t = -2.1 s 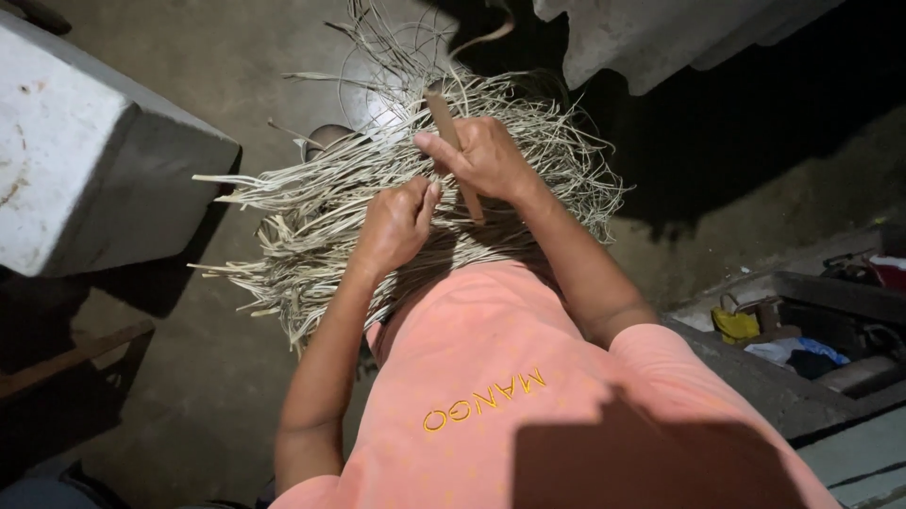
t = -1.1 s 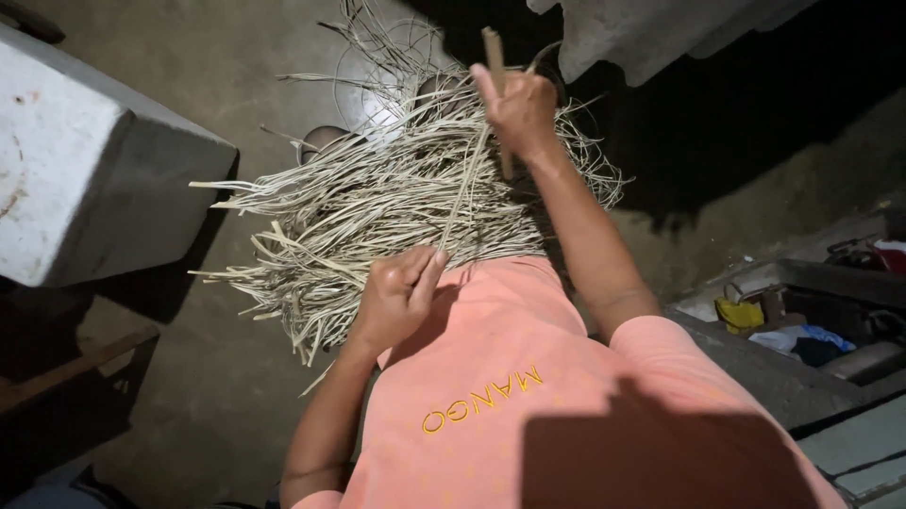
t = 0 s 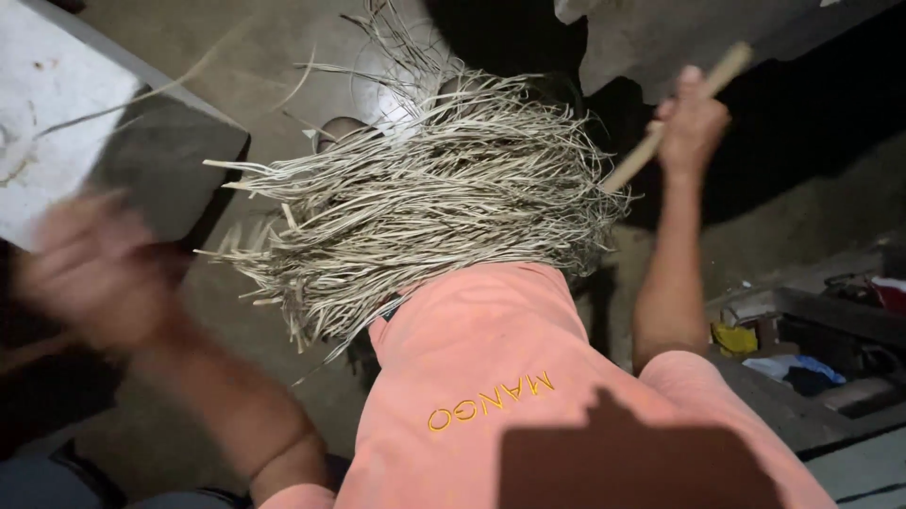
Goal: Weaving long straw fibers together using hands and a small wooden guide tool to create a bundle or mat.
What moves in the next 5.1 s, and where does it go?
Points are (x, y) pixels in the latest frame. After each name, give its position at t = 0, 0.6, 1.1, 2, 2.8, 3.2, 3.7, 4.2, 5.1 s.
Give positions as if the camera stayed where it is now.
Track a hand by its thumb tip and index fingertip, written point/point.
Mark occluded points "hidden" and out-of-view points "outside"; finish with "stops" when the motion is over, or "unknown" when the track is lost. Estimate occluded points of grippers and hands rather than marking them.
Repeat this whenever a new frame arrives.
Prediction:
flat wooden stick: (675, 119) (454, 134) (405, 154) (427, 160) (431, 163) (415, 132) (464, 92) (421, 203) (426, 196)
small bunch of long straw strips: (120, 110) (400, 105) (394, 150) (408, 147) (410, 151) (408, 162) (412, 185) (370, 165) (392, 177)
left hand: (113, 243)/(101, 242) (390, 173)/(399, 169) (406, 189)/(409, 195) (424, 194)/(421, 215) (419, 194)/(411, 218) (414, 200)/(413, 222) (370, 262)/(377, 270) (373, 201)/(382, 211) (403, 215)/(396, 244)
right hand: (692, 74)/(666, 108) (419, 108)/(419, 139) (375, 126)/(388, 145) (391, 158)/(427, 168) (395, 152)/(427, 168) (388, 100)/(412, 134) (431, 48)/(450, 99) (380, 182)/(386, 182) (382, 171)/(420, 178)

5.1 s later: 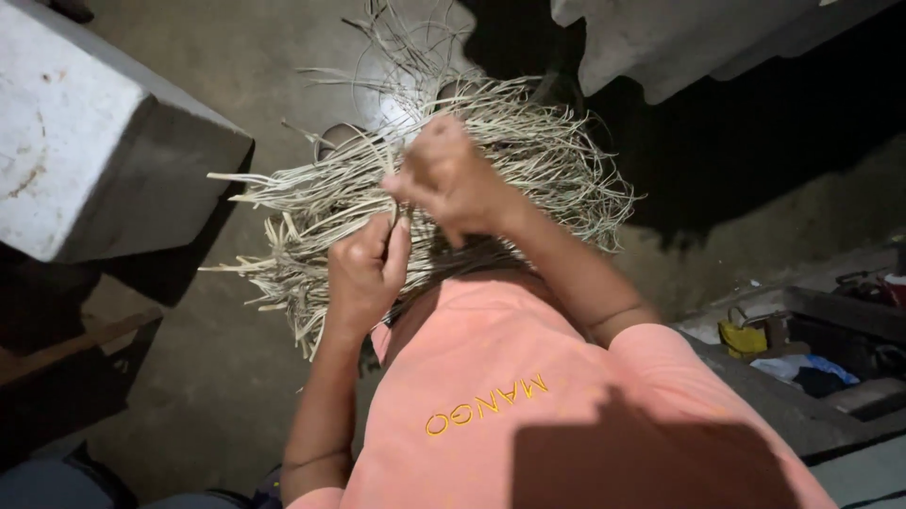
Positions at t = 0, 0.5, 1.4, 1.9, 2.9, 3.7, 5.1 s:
flat wooden stick: (429, 202) (423, 194) (608, 83) (504, 182) (466, 217) (570, 73) (455, 112)
small bunch of long straw strips: (395, 184) (400, 194) (355, 241) (403, 177) (407, 157) (467, 170) (404, 189)
left hand: (405, 221)/(399, 250) (410, 223)/(402, 250) (347, 301)/(340, 320) (392, 198)/(401, 207) (380, 218)/(401, 221) (388, 264)/(395, 277) (357, 268)/(364, 274)
right hand: (384, 178)/(423, 185) (378, 187)/(420, 200) (604, 36)/(599, 72) (505, 179)/(462, 182) (468, 187)/(418, 190) (543, 45)/(540, 67) (421, 69)/(428, 70)

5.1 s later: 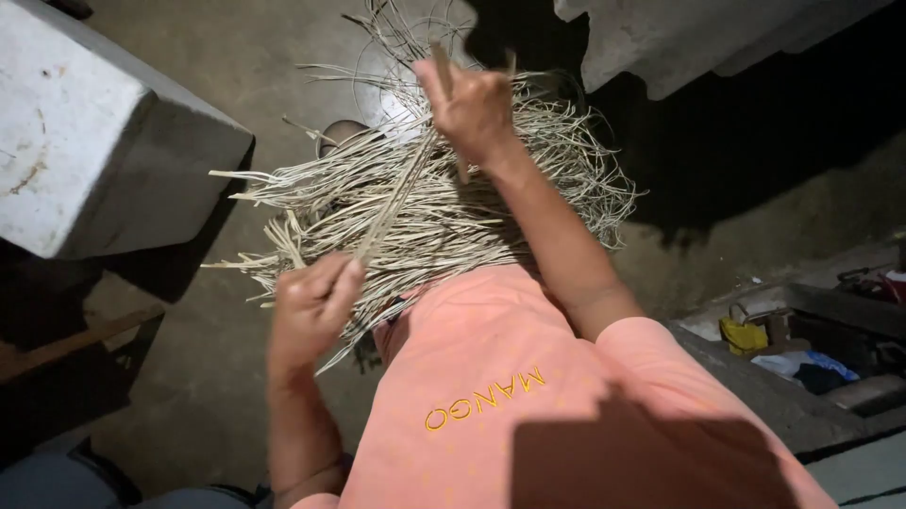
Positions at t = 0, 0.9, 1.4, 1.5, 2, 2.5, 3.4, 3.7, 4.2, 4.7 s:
flat wooden stick: (452, 110) (466, 152) (476, 179) (475, 183) (481, 181) (480, 181) (484, 190) (483, 191) (510, 158) (522, 150)
small bunch of long straw strips: (402, 187) (415, 132) (439, 134) (435, 131) (435, 134) (445, 144) (450, 145) (458, 156) (483, 160) (493, 165)
left hand: (355, 266)/(362, 272) (401, 171)/(414, 181) (416, 186)/(429, 183) (417, 188)/(427, 181) (421, 189)/(426, 180) (435, 210)/(442, 200) (426, 212)/(433, 201) (437, 221)/(445, 213) (460, 246)/(471, 239) (445, 272)/(454, 266)
right hand: (418, 68)/(425, 69) (459, 93)/(441, 91) (431, 153)/(432, 163) (425, 157)/(428, 163) (438, 151)/(438, 156) (450, 151)/(445, 167) (435, 170)/(446, 192) (452, 164)/(448, 178) (480, 138)/(469, 148) (510, 117)/(491, 118)

